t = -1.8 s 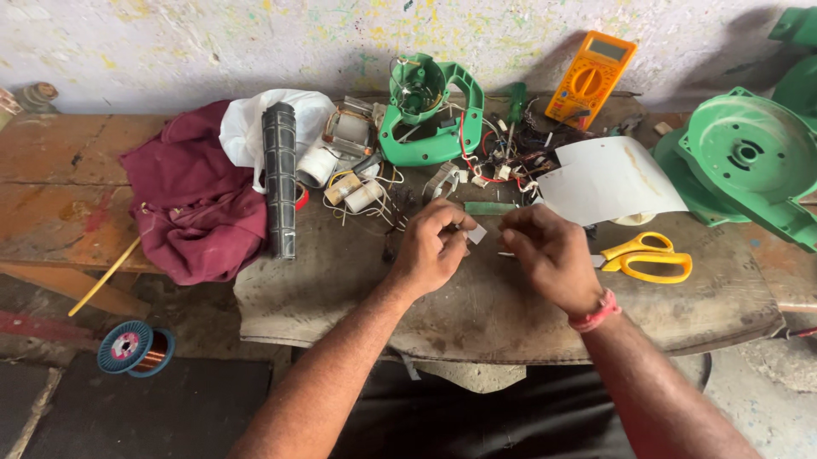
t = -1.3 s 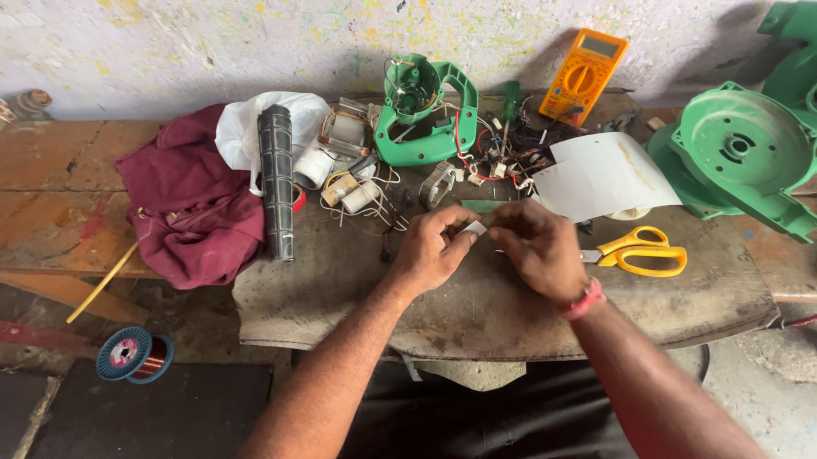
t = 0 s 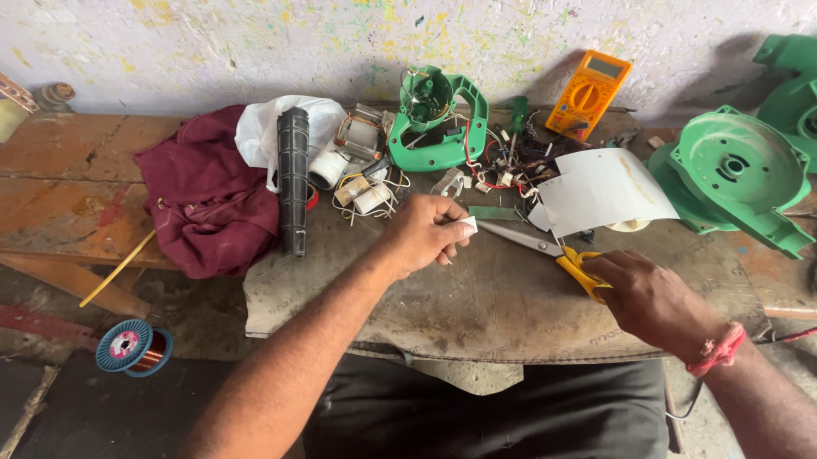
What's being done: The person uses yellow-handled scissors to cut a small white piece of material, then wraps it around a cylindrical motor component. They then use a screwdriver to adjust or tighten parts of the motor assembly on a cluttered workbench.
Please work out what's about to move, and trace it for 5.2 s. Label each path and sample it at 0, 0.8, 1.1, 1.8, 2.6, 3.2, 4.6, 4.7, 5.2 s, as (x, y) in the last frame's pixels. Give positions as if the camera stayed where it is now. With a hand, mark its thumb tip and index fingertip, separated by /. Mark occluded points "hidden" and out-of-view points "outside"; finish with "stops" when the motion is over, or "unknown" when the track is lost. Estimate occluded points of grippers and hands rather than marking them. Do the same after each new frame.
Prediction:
yellow-handled scissors: (564, 255) (528, 228) (518, 236) (521, 233) (521, 233) (521, 233) (539, 217) (538, 215) (527, 195)
small white paper piece: (468, 224) (487, 177) (491, 165) (495, 159) (497, 167) (505, 180) (467, 224) (462, 236) (449, 231)
left hand: (470, 227)/(467, 228) (486, 177)/(480, 184) (487, 163)/(483, 171) (491, 159)/(489, 167) (494, 166)/(492, 174) (497, 180)/(496, 187) (467, 233)/(463, 229) (460, 236)/(458, 223) (444, 235)/(439, 228)
right hand: (597, 291)/(582, 263) (545, 288)/(532, 219) (535, 302)/(519, 230) (530, 298)/(520, 230) (531, 297)/(521, 230) (533, 296)/(519, 232) (530, 258)/(548, 232) (532, 252)/(548, 227) (515, 227)/(520, 220)

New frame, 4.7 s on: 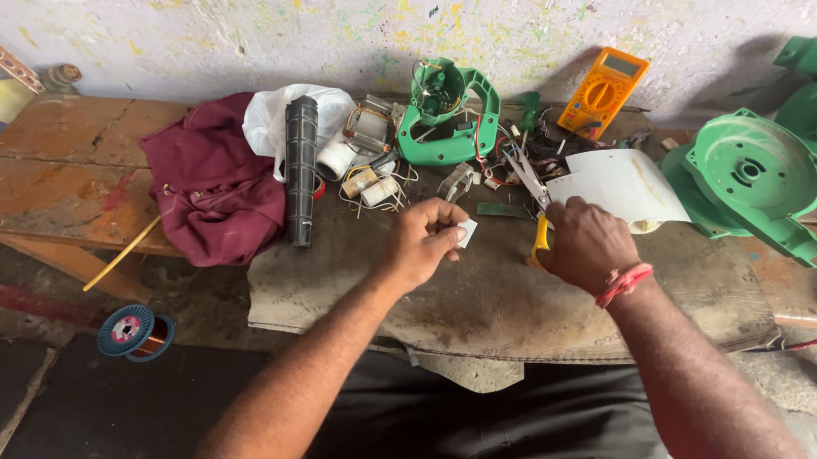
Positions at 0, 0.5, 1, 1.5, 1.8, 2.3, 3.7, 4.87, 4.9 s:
yellow-handled scissors: (544, 212) (535, 190) (549, 208) stops
small white paper piece: (466, 232) (452, 226) (460, 244) (463, 249) (464, 244) (459, 241) (474, 223) (462, 211) (462, 211)
left hand: (464, 232)/(462, 219) (448, 231)/(443, 224) (457, 240)/(452, 239) (456, 243)/(455, 239) (456, 240)/(450, 239) (449, 239)/(446, 236) (478, 175)/(463, 161) (461, 179)/(450, 168) (461, 179)/(451, 168)
right hand: (537, 249)/(554, 223) (521, 223)/(526, 217) (467, 242)/(468, 239) (469, 247)/(477, 249) (467, 258)/(468, 244) (458, 261)/(457, 227) (473, 234)/(480, 214) (464, 215)/(465, 206) (464, 214)/(464, 206)

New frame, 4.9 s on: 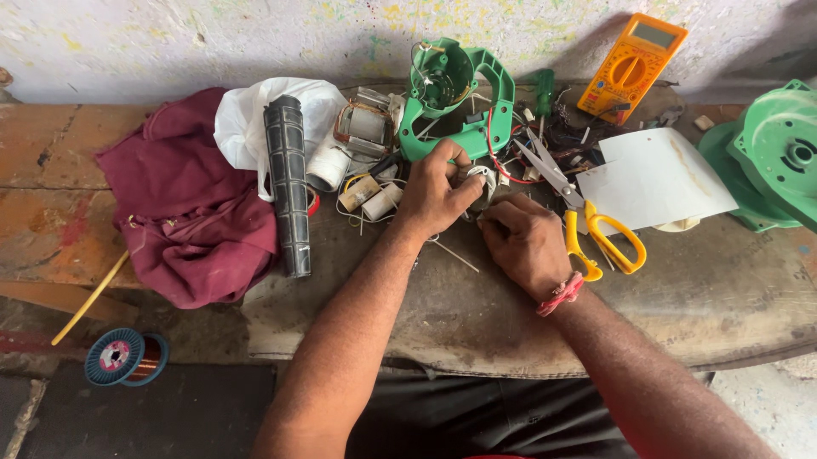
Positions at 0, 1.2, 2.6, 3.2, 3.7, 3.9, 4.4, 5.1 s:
grey metal stator ring: (480, 190) (480, 192) (478, 191) (477, 192) (477, 192) (475, 193) (480, 193) (505, 202)
left hand: (477, 179)/(463, 166) (484, 185)/(467, 169) (486, 187)/(470, 170) (481, 185)/(469, 169) (481, 184)/(469, 168) (481, 185)/(469, 169) (484, 189)/(472, 173) (483, 183)/(484, 169)
right hand: (484, 223)/(484, 214) (481, 229)/(486, 218) (477, 229)/(489, 213) (475, 232)/(490, 213) (480, 228)/(488, 215) (481, 227)/(484, 219) (478, 226)/(486, 211) (478, 233)/(520, 167)

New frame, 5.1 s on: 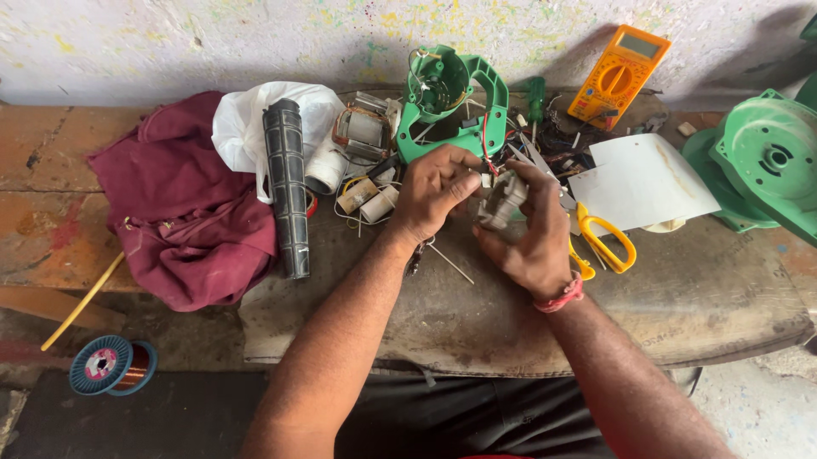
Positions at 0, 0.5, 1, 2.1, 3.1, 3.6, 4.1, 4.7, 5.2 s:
left hand: (480, 183)/(481, 170) (475, 193)/(494, 178) (474, 200)/(492, 172) (481, 188)/(499, 166) (481, 206)/(492, 147) (480, 199)/(493, 186) (480, 204)/(490, 194) (482, 208)/(490, 203) (484, 208)/(494, 203)
right hand: (475, 232)/(516, 168) (471, 242)/(531, 176) (475, 233)/(525, 168) (477, 232)/(516, 172) (482, 247)/(514, 176) (489, 229)/(529, 165) (483, 236)/(510, 174) (476, 239)/(512, 166) (466, 239)/(512, 166)

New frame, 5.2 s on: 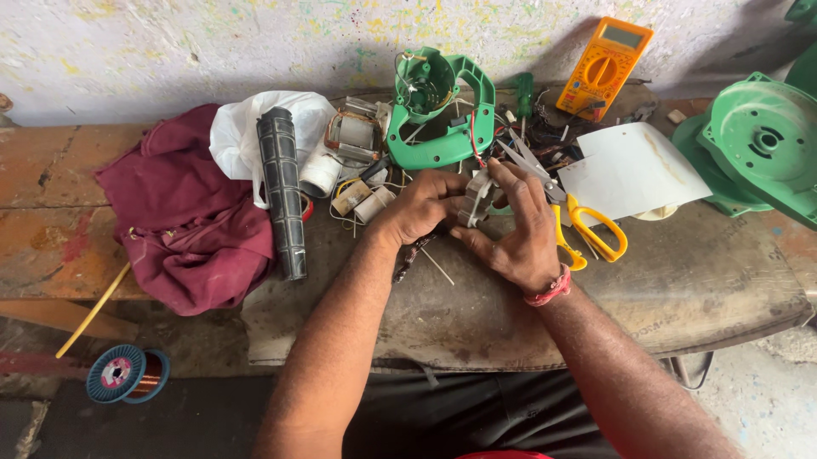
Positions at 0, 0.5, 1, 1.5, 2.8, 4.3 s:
grey metal stator ring: (479, 199) (476, 199) (480, 197) (482, 194) (473, 192) (369, 239)
left hand: (472, 205)/(482, 200) (469, 215)/(484, 202) (476, 212)/(487, 197) (474, 204)/(481, 199) (464, 197)/(475, 143) (361, 266)/(392, 208)
right hand: (454, 236)/(493, 162) (454, 239)/(489, 168) (452, 238)/(495, 168) (455, 231)/(501, 161) (479, 219)/(490, 161) (496, 208)/(497, 164)

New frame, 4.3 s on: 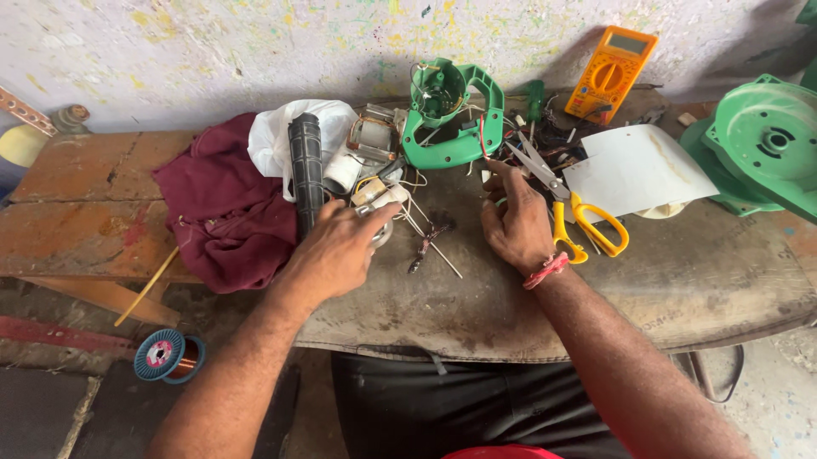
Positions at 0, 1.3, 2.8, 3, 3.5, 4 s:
yellow-handled scissors: (568, 200) (564, 204) (750, 252) stops
grey metal stator ring: (377, 227) (352, 231) stops
large white paper sheet: (638, 170) (638, 170) (622, 139) (630, 113) (609, 135) (598, 128)
left hand: (369, 251)/(396, 199) (427, 254)/(418, 242) (413, 248)/(404, 235) stops
right hand: (491, 203)/(491, 163) (546, 231)/(570, 197) (652, 196)/(661, 155) (646, 162)/(685, 110) (585, 191)/(585, 130) (584, 184)/(603, 131)

